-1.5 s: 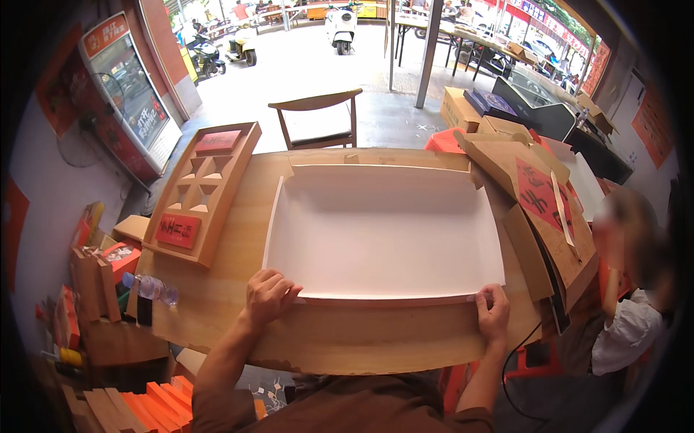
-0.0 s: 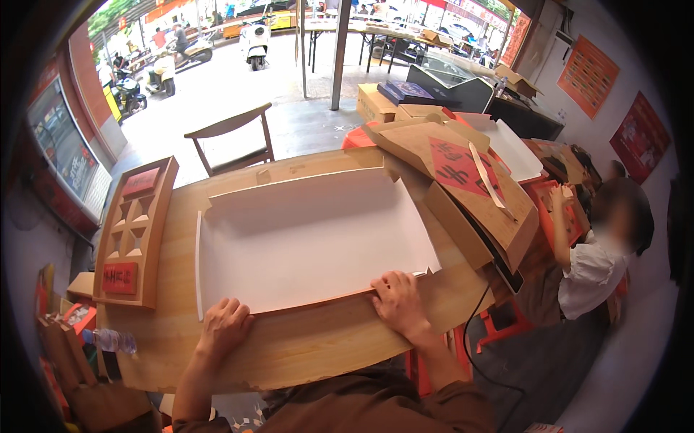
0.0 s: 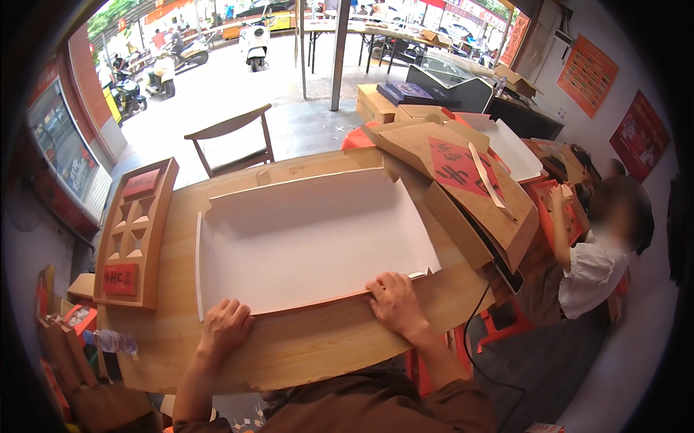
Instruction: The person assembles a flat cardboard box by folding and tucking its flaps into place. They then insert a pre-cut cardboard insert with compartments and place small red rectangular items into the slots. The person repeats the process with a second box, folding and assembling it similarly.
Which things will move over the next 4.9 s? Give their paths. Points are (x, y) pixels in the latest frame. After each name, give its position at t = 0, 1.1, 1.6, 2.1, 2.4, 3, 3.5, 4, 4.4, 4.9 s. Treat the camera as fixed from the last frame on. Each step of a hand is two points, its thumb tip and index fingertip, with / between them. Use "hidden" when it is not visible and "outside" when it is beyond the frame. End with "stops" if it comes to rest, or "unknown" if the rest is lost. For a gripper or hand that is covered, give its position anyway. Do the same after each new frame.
white-lined cardboard box tray: (311, 244) (303, 249) (308, 253) (311, 254) (311, 255) (314, 254) (317, 257) (326, 258) stops
left hand: (251, 317)/(245, 317) (237, 320)/(233, 312) (271, 331)/(250, 323) (270, 331)/(254, 323) (260, 331)/(249, 329) (265, 328)/(251, 328) (281, 332)/(265, 329) (295, 333)/(279, 330) (290, 330)/(273, 330) (292, 330)/(273, 332)
right hand: (371, 299)/(371, 288) (359, 311)/(365, 300) (361, 320)/(383, 301) (385, 319)/(395, 298) (385, 311)/(393, 305) (358, 316)/(358, 314) (351, 318)/(364, 315) (356, 317)/(372, 315) (353, 315)/(373, 314) (346, 320)/(365, 314)

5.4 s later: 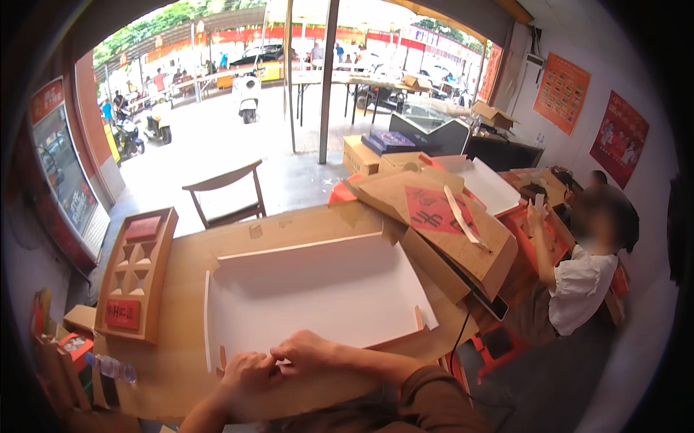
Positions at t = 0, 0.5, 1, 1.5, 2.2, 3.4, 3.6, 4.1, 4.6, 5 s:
left hand: (281, 371)/(270, 367) (283, 366)/(268, 369) (285, 370)/(270, 369) (283, 368)/(272, 366) (292, 271)/(283, 271) (300, 263)/(300, 260) (310, 264)/(320, 256) (335, 263)/(350, 255) (332, 256)/(335, 254) (325, 263)/(320, 259)
right hand: (280, 364)/(286, 359) (300, 366)/(315, 359) (291, 372)/(296, 361) (293, 369)/(300, 361) (291, 369)/(299, 361) (288, 371)/(296, 363) (288, 371)/(296, 363) (289, 370)/(293, 362) (290, 370)/(297, 361) (291, 371)/(299, 362)

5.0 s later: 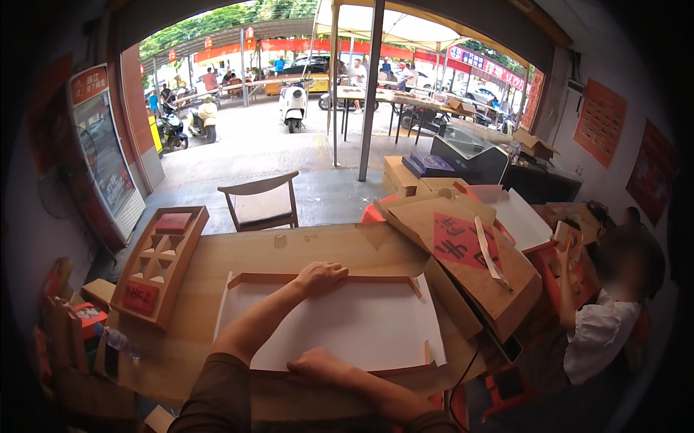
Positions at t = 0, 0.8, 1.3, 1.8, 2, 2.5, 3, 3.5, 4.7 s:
white-lined cardboard box tray: (330, 323) (324, 318) (309, 310) (292, 317) (295, 320) (292, 324) (293, 314) (291, 316) (295, 311)
left hand: (344, 280)/(340, 276) (285, 278)/(288, 274) (260, 284)/(270, 274) (240, 314)/(245, 305) (240, 315)/(246, 307) (240, 322)/(246, 313) (242, 339)/(249, 327) (241, 371)/(244, 369) (252, 400)/(252, 392)
right hand: (290, 378)/(300, 371) (302, 376)/(310, 369) (322, 357)/(331, 352) (328, 358)/(337, 343) (320, 381)/(323, 370) (317, 416)/(310, 411) (341, 383)/(346, 379) (338, 385)/(346, 383) (343, 384)/(357, 382)

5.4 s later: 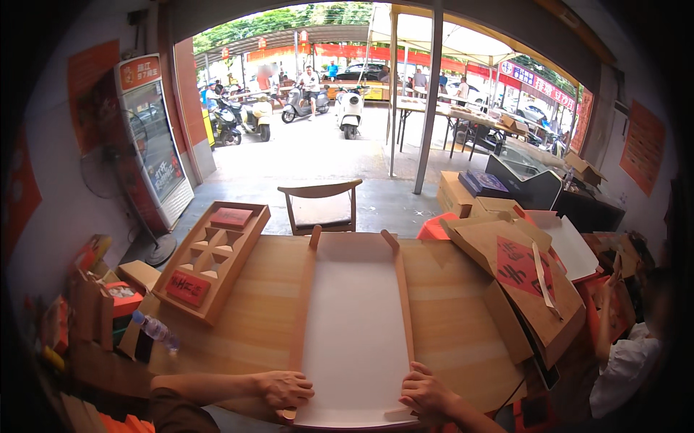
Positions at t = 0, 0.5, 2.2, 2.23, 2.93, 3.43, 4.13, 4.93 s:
left hand: (292, 418)/(295, 400) (298, 423)/(295, 400) (301, 408)/(295, 397) (301, 406)/(295, 397) (300, 387)/(297, 381) (312, 398)/(301, 392) (311, 387)/(302, 392) (315, 391)/(297, 395)

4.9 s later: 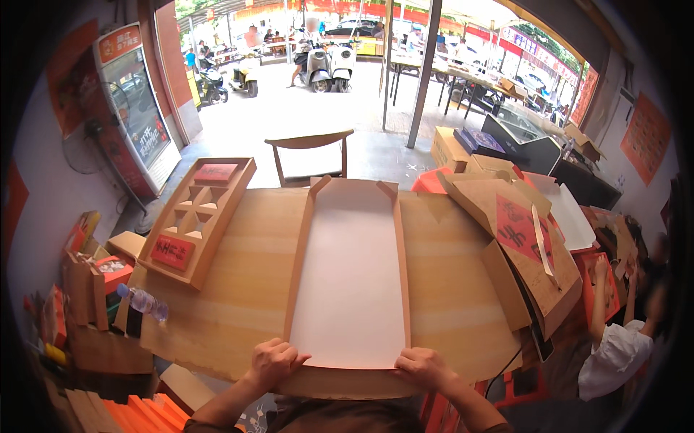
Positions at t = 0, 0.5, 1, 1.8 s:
left hand: (307, 355)/(289, 361) (300, 370)/(298, 369) (303, 375)/(302, 374) (308, 383)/(304, 380)
right hand: (392, 370)/(402, 367) (399, 370)/(406, 368) (413, 375)/(412, 375) (411, 379)/(413, 378)

